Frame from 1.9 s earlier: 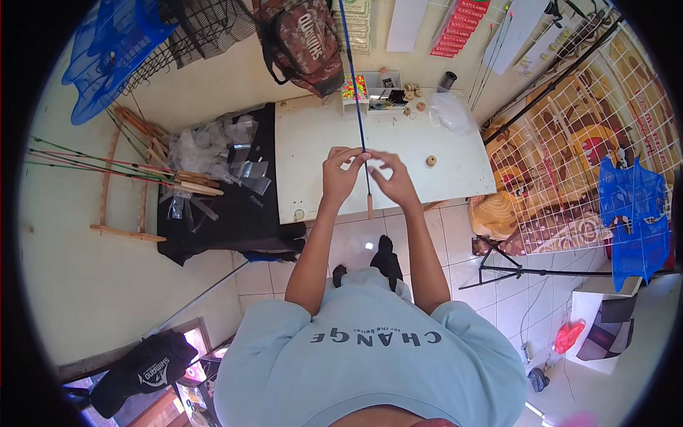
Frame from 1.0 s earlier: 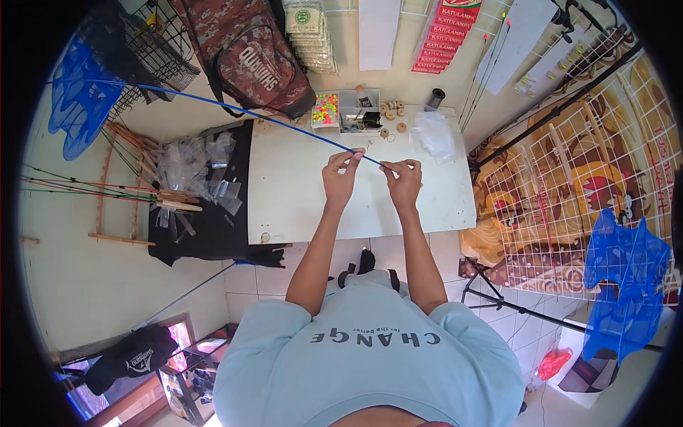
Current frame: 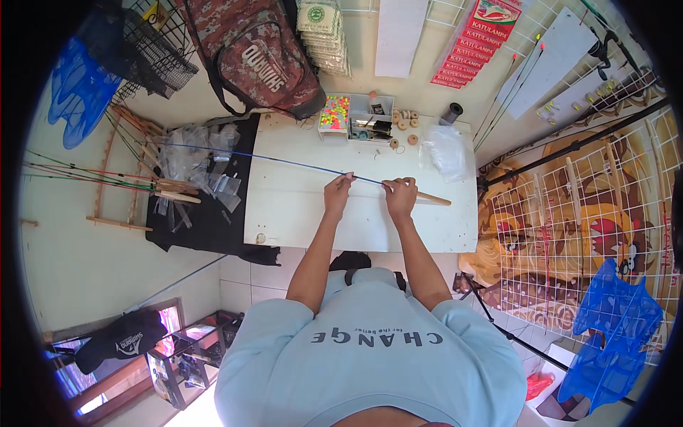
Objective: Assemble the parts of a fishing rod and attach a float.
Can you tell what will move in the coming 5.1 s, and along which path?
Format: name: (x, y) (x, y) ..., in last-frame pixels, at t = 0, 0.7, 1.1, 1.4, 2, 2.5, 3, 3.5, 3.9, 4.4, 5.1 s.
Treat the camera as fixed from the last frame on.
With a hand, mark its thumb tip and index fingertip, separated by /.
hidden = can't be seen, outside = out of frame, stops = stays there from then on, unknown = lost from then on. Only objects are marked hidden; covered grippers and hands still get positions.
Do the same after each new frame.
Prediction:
small wooden line spool: (405, 208) (405, 208) (405, 207) (405, 206) (443, 186) (451, 181) (448, 168) (442, 155) (435, 153) (434, 169) (441, 171)
left hand: (350, 175)/(353, 175) (347, 188)/(343, 179) (356, 194)/(356, 183) (371, 199)/(373, 189) (418, 195)/(419, 179) (421, 191)/(424, 175) (436, 178)/(433, 163) (432, 164)/(428, 150) (424, 160)/(419, 147) (422, 176)/(419, 165) (425, 178)/(425, 166)
right hand: (382, 187)/(382, 183) (373, 186)/(373, 181) (385, 194)/(390, 183) (396, 210)/(406, 195) (429, 188)/(434, 179) (439, 182)/(443, 172) (440, 172)/(440, 161) (429, 169)/(430, 155) (430, 167)/(425, 165) stops

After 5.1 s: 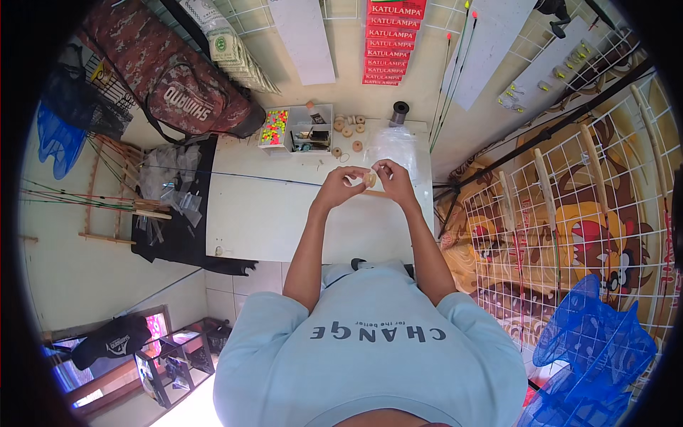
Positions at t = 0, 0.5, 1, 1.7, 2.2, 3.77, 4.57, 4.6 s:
small wooden line spool: (370, 178) (362, 167) (350, 161) (344, 156) (354, 184) stops
left hand: (366, 185)/(368, 172) (363, 173)/(357, 161) (348, 162)/(351, 155) (340, 158)/(344, 151) (353, 186)/(352, 179) (354, 182)/(354, 172) (346, 187)/(353, 174) (346, 186)/(352, 174)
right hand: (377, 168)/(375, 168) (371, 180)/(370, 179) (366, 175)/(368, 172) (373, 170)/(371, 169) (371, 155)/(371, 154) (367, 170)/(366, 169) (360, 175)/(359, 175) (359, 174)/(359, 175)

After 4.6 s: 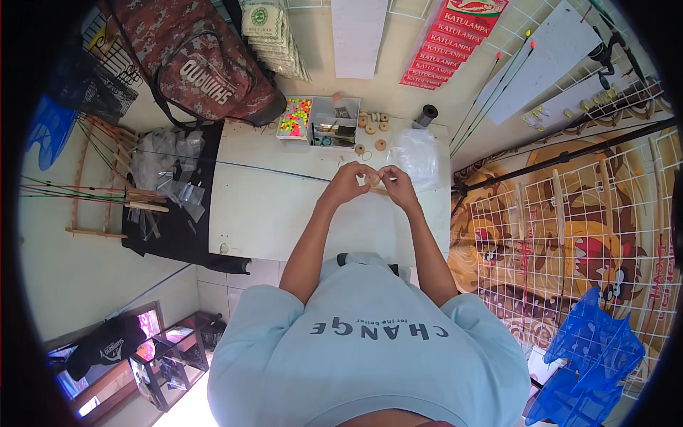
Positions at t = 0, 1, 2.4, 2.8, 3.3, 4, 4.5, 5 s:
blue fishing rod with wooden handle: (271, 170) (271, 170) (271, 170) (271, 170) (280, 175) (278, 175) (280, 176) (283, 183)
small wooden line spool: (372, 179) (381, 167) (394, 184) (396, 184) (395, 185) (393, 185) (392, 182) (388, 182)
left hand: (367, 186)/(374, 174) (375, 174)/(377, 157) (373, 200)/(379, 192) (374, 196)/(375, 192) (367, 197)/(371, 192) (358, 195)/(370, 191) (364, 201)/(369, 197) (364, 204)/(370, 199)
right hand: (379, 174)/(378, 175) (381, 174)/(384, 156) (388, 187)/(391, 177) (393, 187)/(392, 176) (393, 188)/(392, 176) (393, 189)/(389, 176) (388, 188)/(390, 176) (387, 187)/(383, 174)

